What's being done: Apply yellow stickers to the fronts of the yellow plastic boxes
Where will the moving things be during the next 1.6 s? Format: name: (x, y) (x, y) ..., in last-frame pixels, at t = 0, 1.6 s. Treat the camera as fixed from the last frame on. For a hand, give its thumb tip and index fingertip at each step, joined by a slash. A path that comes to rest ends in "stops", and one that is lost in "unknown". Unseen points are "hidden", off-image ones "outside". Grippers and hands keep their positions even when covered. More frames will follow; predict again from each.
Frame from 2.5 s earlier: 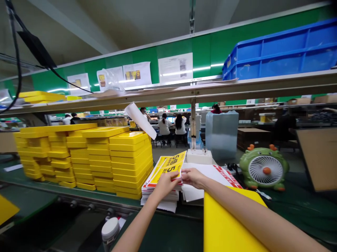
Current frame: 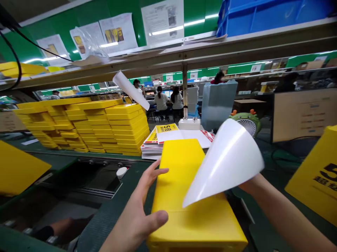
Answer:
left hand: (166, 209)/(155, 165) (165, 164)/(159, 153)

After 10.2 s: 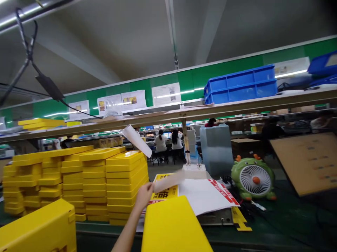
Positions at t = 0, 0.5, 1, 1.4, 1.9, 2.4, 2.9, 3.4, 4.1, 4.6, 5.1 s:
white sticker backing sheet with red strip: (171, 181) (186, 239) (270, 243) (277, 222) (281, 218) (265, 217) (205, 190) (220, 199) stops
yellow printed sticker: (161, 185) outside (203, 224) (224, 226) (223, 220) (214, 221) (123, 214) (115, 173) (182, 242) (203, 246) (201, 244)
left hand: (153, 179)/(154, 183) (239, 243)/(243, 230) outside/(274, 250) outside outside outside (99, 211)/(97, 210) (162, 227)/(169, 223) outside outside outside

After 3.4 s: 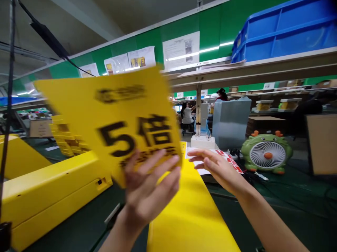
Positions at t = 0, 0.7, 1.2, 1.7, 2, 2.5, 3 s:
yellow printed sticker: (124, 126) (186, 188) (204, 193) (202, 192) stops
left hand: (170, 175)/(176, 173) (169, 200)/(164, 198) (187, 206)/(179, 205) (185, 205)/(176, 194) (185, 204)/(176, 196) (184, 202)/(176, 194) (183, 208)/(175, 197)
right hand: (202, 158)/(194, 154) (200, 194)/(191, 191) (218, 198)/(207, 193) (216, 197)/(205, 194) (215, 198)/(206, 195) (216, 197)/(205, 193) (217, 197)/(209, 199)

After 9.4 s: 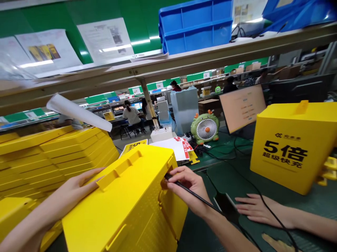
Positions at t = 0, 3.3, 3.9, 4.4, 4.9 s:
yellow plastic box: (129, 203) hidden (170, 178) stops
white sticker backing sheet with red strip: (134, 147) (134, 147) (122, 158) stops
yellow printed sticker: hidden (119, 166) (124, 160) stops
left hand: (103, 178)/(103, 171) (91, 228)/(103, 213) (143, 162)/(139, 158) (135, 154)/(134, 160) (137, 156)/(137, 161)

